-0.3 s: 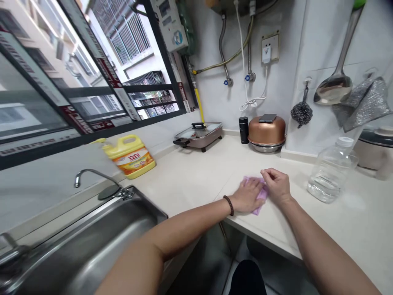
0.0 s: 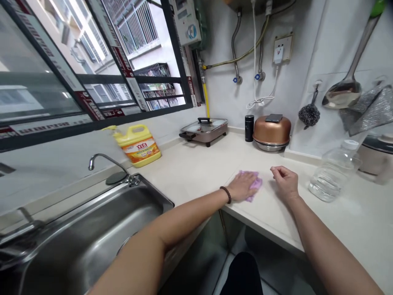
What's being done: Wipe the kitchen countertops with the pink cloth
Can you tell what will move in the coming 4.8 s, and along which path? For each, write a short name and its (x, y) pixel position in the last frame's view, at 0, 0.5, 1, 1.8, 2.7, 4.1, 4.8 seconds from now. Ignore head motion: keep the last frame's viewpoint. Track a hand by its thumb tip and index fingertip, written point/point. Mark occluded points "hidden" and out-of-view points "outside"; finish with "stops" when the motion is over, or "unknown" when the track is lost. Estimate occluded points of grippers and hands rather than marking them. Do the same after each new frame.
pink cloth: (252, 185) (204, 199) outside (194, 171) (221, 173) (280, 178) (269, 175)
left hand: (257, 190)/(258, 175) (210, 203)/(214, 188) outside (199, 167)/(197, 164) (226, 172)/(225, 167) unknown
right hand: (272, 168)/(271, 173) (271, 169)/(272, 172) (269, 171)/(269, 173) (268, 172)/(270, 176) (264, 170)/(264, 175) (281, 163)/(280, 168) (272, 175)/(274, 170)

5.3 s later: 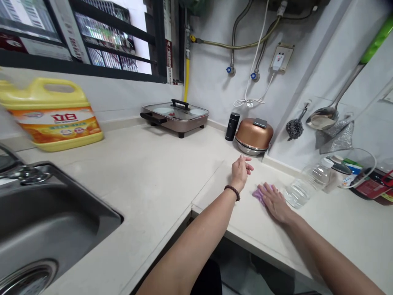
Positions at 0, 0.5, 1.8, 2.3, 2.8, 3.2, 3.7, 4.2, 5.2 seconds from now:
pink cloth: (260, 195) hidden (282, 191) (333, 209) (373, 255) (340, 258) outside (294, 201) (286, 180)
left hand: (242, 152)/(251, 161) (247, 155)/(252, 164) (256, 167)/(255, 174) (253, 166)/(252, 172) (255, 166)/(254, 172) (252, 166)/(251, 171) (254, 166)/(253, 171) (254, 166)/(253, 171) (258, 170)/(255, 177)

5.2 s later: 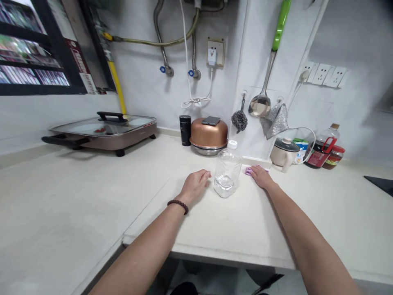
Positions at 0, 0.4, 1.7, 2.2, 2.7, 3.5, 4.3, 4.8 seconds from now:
pink cloth: (249, 171) (281, 179) (293, 172) (299, 172) (305, 173) (335, 225) (283, 184) (278, 210)
right hand: (250, 171)/(247, 168) (283, 180)/(280, 176) (292, 178)/(290, 172) unknown

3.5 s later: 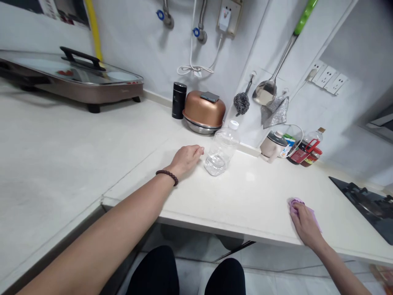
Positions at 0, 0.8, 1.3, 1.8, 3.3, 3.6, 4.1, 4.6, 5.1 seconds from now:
pink cloth: (301, 210) (266, 174) (258, 194) (247, 158) (234, 168) (230, 195) (269, 179) (264, 173) (259, 167)
right hand: (292, 211)/(290, 208) (265, 179)/(260, 173) (260, 207)/(252, 195) (242, 168)/(243, 162) (230, 175)/(227, 168) (234, 210)/(225, 198) (267, 185)/(263, 179) unknown

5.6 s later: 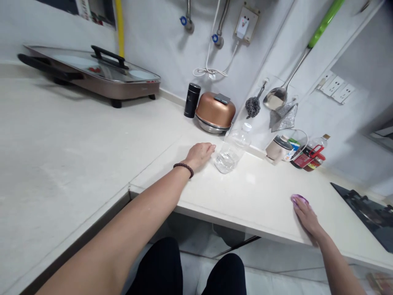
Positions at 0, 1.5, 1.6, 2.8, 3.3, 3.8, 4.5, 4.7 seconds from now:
pink cloth: (298, 200) hidden (250, 176) hidden (313, 209) (307, 206) (266, 174) (285, 185)
clear plastic bottle with white cap: (232, 149) (232, 149) (232, 149) (232, 148) (270, 181) (234, 141) (217, 136) (218, 136)
left hand: (214, 146)/(213, 153) (211, 145)/(211, 152) (211, 145)/(211, 153) (230, 158)/(224, 137) (254, 180)/(265, 166) (233, 152)/(225, 134) (221, 148)/(206, 128) (224, 143)/(200, 123)

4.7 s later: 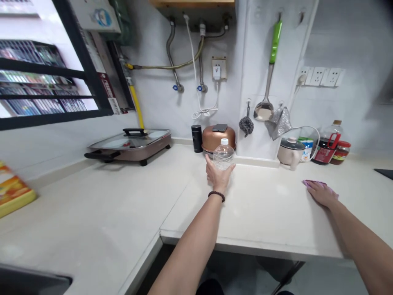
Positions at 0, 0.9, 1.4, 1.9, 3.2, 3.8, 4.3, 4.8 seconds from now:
pink cloth: (316, 186) (256, 171) (338, 193) (271, 185) (308, 192) (299, 213) (275, 184) (265, 175)
right hand: (309, 185)/(306, 180) (254, 176)/(251, 171) (332, 197)/(332, 189) (259, 193)/(257, 186) (309, 190)/(302, 185) (301, 217)/(291, 207) (275, 184)/(270, 179) (265, 175)/(262, 171)

